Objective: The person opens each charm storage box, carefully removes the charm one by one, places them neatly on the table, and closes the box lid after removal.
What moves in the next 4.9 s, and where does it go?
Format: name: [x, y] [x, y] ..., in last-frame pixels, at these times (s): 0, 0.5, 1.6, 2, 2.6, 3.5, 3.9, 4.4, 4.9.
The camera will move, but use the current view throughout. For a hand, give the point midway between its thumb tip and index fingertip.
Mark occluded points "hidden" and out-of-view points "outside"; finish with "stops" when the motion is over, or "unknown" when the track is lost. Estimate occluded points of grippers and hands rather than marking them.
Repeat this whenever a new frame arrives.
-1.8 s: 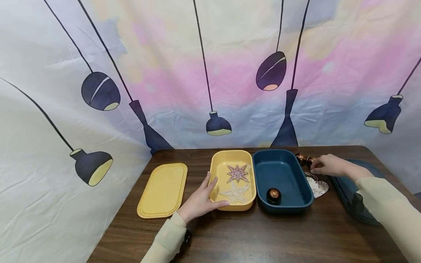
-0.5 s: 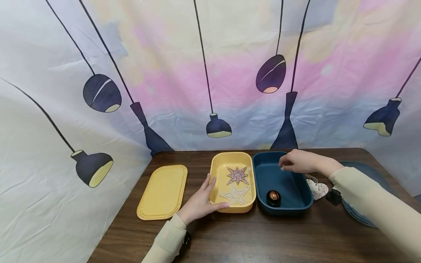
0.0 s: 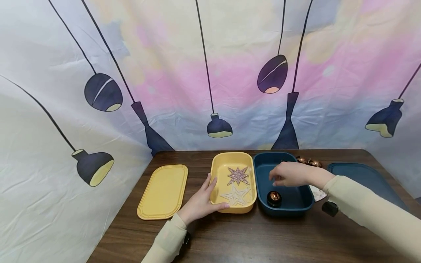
copper bell charm: [274, 198] [274, 198] [276, 196] [275, 196] [282, 180] [308, 158] [315, 162] [321, 168] [323, 175]
right hand: [267, 185] [263, 197] [270, 202] [269, 202] [272, 186] [297, 163] [305, 165] [311, 172] [315, 179]

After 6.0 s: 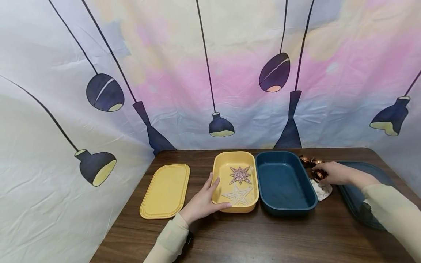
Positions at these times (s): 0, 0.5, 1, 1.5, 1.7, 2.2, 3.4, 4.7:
right hand: [310, 179] [310, 178] [312, 176] [314, 175] [315, 173] [311, 169] [272, 187] [256, 199]

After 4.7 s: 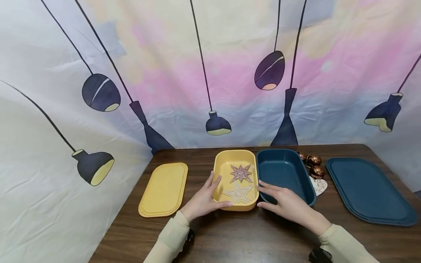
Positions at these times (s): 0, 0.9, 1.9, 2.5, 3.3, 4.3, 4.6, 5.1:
left hand: [221, 189] [216, 181] [230, 166] [232, 184] [231, 190] [228, 188] stops

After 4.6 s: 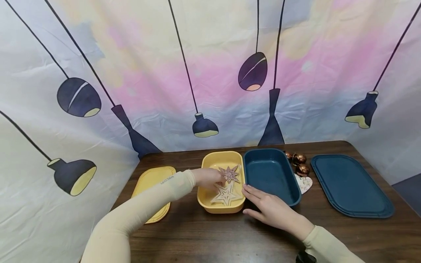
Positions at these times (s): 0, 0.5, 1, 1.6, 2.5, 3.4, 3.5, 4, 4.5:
white five-pointed star charm: [226, 195] [227, 192] [223, 183] [206, 151] [187, 159] [190, 171] stops
left hand: [215, 191] [214, 190] [208, 181] [191, 154] [174, 163] [179, 175] stops

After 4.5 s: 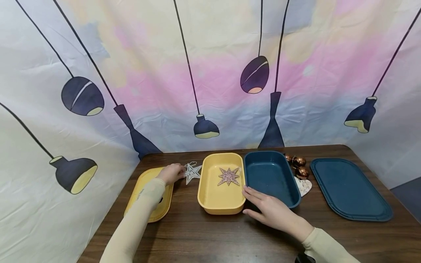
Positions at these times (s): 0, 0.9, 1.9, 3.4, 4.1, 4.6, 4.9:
left hand: [180, 176] [181, 167] [211, 150] [217, 173] [215, 175] [211, 175] [210, 174]

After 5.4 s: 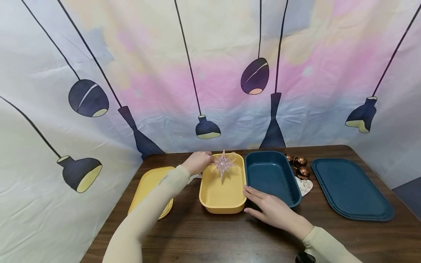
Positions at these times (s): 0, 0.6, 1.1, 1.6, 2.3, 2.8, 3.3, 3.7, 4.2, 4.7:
pink glitter star charm: [223, 164] [202, 154] [189, 161] [188, 173] [188, 186] [191, 191] stops
left hand: [207, 164] [185, 158] [171, 165] [170, 178] [172, 189] [175, 193] stops

